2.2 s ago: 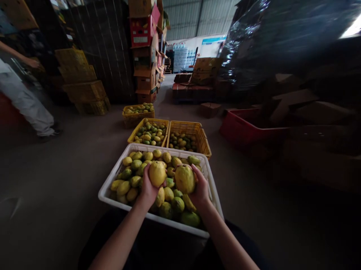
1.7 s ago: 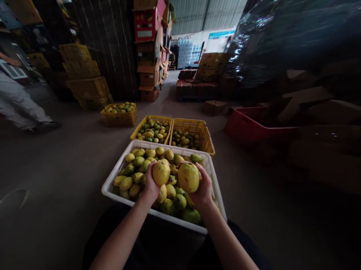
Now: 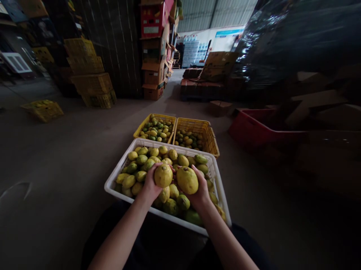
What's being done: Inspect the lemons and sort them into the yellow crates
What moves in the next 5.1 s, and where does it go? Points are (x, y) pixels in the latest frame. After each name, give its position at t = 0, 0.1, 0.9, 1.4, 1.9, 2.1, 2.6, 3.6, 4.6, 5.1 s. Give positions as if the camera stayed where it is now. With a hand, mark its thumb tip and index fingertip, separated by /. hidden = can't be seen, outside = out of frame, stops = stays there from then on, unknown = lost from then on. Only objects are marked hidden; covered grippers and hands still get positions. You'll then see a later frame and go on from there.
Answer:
yellow lemon: (163, 175) (163, 175) (162, 166) (162, 166) (165, 162) (167, 161) (171, 167) (168, 134) stops
large yellow lemon: (187, 180) (187, 180) (188, 171) (187, 172) (189, 167) (191, 170) (199, 175) (239, 177) hidden hidden
left hand: (163, 161)/(167, 164) (164, 162)/(167, 165) (157, 161)/(164, 160) (157, 161)/(164, 161) (174, 168)/(161, 156) (173, 167)/(163, 156) (165, 160)/(175, 158) (160, 137)/(161, 145) (147, 199)/(147, 193) (149, 203)/(148, 197)
right hand: (189, 165)/(181, 167) (189, 165)/(182, 167) (193, 165)/(185, 162) (191, 165)/(189, 165) (180, 171)/(195, 163) (189, 168)/(196, 162) (206, 163)/(195, 163) (252, 169)/(236, 163) unknown

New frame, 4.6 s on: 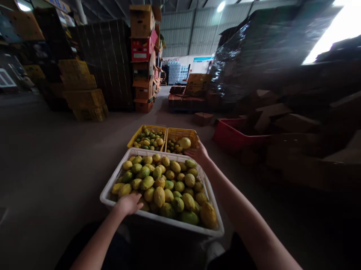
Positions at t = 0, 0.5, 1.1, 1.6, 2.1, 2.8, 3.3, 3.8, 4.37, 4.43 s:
light green lemon: hidden (177, 203) (176, 185) (218, 172) (234, 181) (218, 177) (199, 171) (184, 172) (180, 169) (180, 169)
bumpy dark green lemon: hidden hidden hidden (167, 213) (167, 213) (167, 212) (158, 167) (149, 172) (155, 167) (155, 167)
left hand: (144, 205)/(144, 200) (146, 208)/(145, 203) (151, 208)/(148, 204) (167, 211)/(163, 205) (165, 215)/(171, 216) (164, 213)/(171, 214) (158, 165)/(160, 160) (145, 165)/(151, 159) (150, 162)/(156, 156) (149, 162)/(156, 157)

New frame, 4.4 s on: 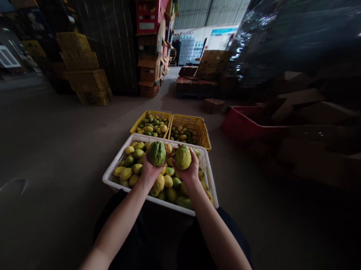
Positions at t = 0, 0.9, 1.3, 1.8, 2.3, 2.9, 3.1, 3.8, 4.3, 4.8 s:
light green lemon: (182, 157) (182, 158) (177, 152) (168, 153) (161, 154) (161, 152) (158, 153) (161, 162) (161, 158) (159, 155)
bumpy dark green lemon: (157, 154) (157, 155) (164, 161) (163, 162) (193, 151) (178, 158) (182, 154) (186, 165) (181, 161) (183, 160)
left hand: (151, 149)/(158, 143) (150, 151)/(157, 145) (159, 156)/(164, 152) (158, 152)/(166, 148) (156, 149)/(165, 145) (155, 149)/(162, 145) (153, 146)/(160, 144) (158, 149)/(163, 148) (154, 152)/(158, 150) (156, 154)/(160, 148)
right hand: (189, 147)/(181, 145) (188, 147)/(184, 147) (172, 155)/(169, 148) (155, 172)/(164, 152) (186, 157)/(195, 145) (182, 150)/(181, 149) (188, 147)/(180, 146) (192, 153)/(183, 153) (186, 155)/(182, 154) (186, 154)/(183, 153)

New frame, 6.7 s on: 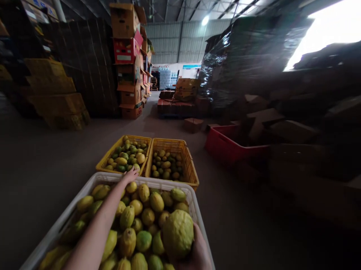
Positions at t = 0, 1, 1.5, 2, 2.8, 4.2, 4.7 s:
light green lemon: (136, 168) (128, 172) (128, 172) (128, 172) (128, 172) hidden hidden
long yellow-green lemon: hidden hidden hidden (114, 227) (211, 251) (129, 229) (138, 242)
small green lemon: hidden hidden hidden hidden hidden (94, 223) (113, 236)

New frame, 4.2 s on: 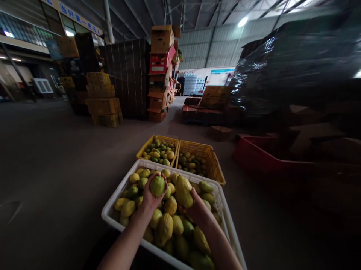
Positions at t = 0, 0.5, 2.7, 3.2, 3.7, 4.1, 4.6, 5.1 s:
long yellow-green lemon: (184, 191) (189, 201) hidden (191, 205) (193, 202) (192, 196) (200, 190) (191, 190)
small green lemon: (157, 186) (171, 194) (171, 193) (165, 195) (167, 191) (168, 185) (171, 183) (174, 188)
left hand: (154, 175)/(159, 173) (168, 179)/(173, 180) (165, 184)/(171, 185) (159, 184)/(172, 191) (163, 182)/(172, 185) (161, 179)/(173, 183) (172, 186)/(163, 174) (181, 201)/(172, 182)

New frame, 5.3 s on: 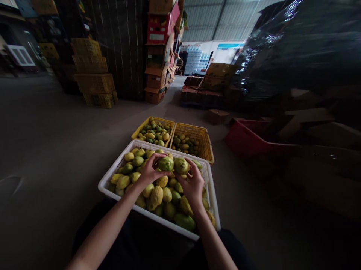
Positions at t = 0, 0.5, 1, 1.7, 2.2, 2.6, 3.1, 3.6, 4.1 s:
long yellow-green lemon: (181, 166) (177, 170) (174, 175) (183, 178) (184, 177) (182, 172) (185, 179) (185, 183) (181, 171)
small green lemon: (165, 164) (164, 160) (159, 166) (160, 166) (161, 166) (160, 163) (156, 170) (156, 172) (158, 161)
left hand: (173, 177)/(164, 159) (160, 156)/(160, 151) (156, 157)/(162, 159) (155, 162)/(163, 163) (157, 160)/(164, 162) (157, 159)/(165, 159) (158, 159)/(160, 163) (158, 159)/(160, 165) (154, 159)/(162, 156)
right hand: (175, 172)/(184, 160) (175, 173)/(180, 164) (177, 169)/(177, 169) (184, 166)/(181, 172) (186, 167)/(181, 171) (187, 165)/(181, 167) (188, 168)/(184, 168) (185, 169)/(183, 172) (187, 167)/(182, 163)

